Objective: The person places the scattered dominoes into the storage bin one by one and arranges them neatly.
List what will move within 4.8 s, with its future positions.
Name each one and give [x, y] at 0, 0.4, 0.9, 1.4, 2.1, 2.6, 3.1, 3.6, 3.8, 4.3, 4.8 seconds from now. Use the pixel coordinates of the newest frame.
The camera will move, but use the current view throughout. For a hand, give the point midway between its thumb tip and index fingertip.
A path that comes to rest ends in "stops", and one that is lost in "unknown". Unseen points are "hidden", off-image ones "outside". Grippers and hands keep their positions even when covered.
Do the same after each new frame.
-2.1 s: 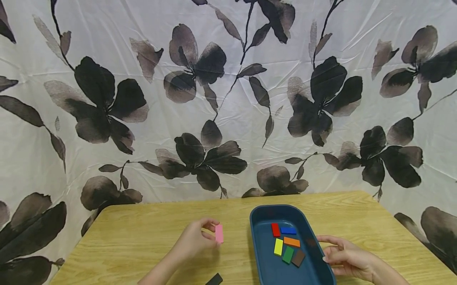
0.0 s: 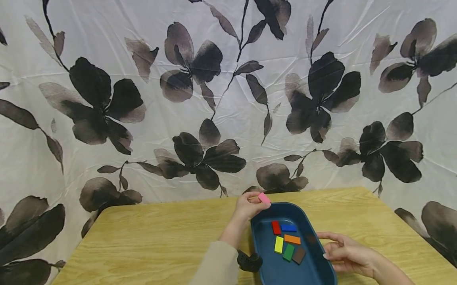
pink domino: [264, 199] [267, 200] [274, 211] [274, 222] [272, 227] stops
left hand: [258, 199] [261, 199] [268, 210] [267, 220] [262, 225] [265, 223] [265, 215] [248, 222] [235, 234] [208, 263] [214, 277]

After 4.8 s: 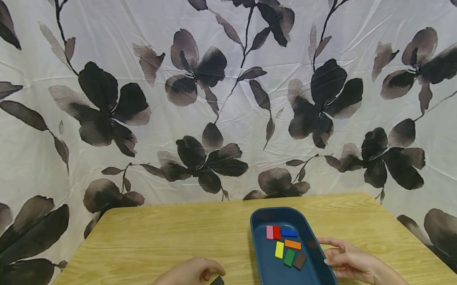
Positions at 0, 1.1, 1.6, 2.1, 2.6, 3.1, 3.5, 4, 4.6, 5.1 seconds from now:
black domino: [217, 282] [221, 259] [233, 250] [248, 240] [267, 236] [286, 243] [295, 243] [308, 252] [305, 268] [301, 273]
left hand: [216, 281] [216, 261] [227, 250] [243, 241] [261, 237] [279, 243] [289, 243] [301, 252] [298, 265] [293, 268]

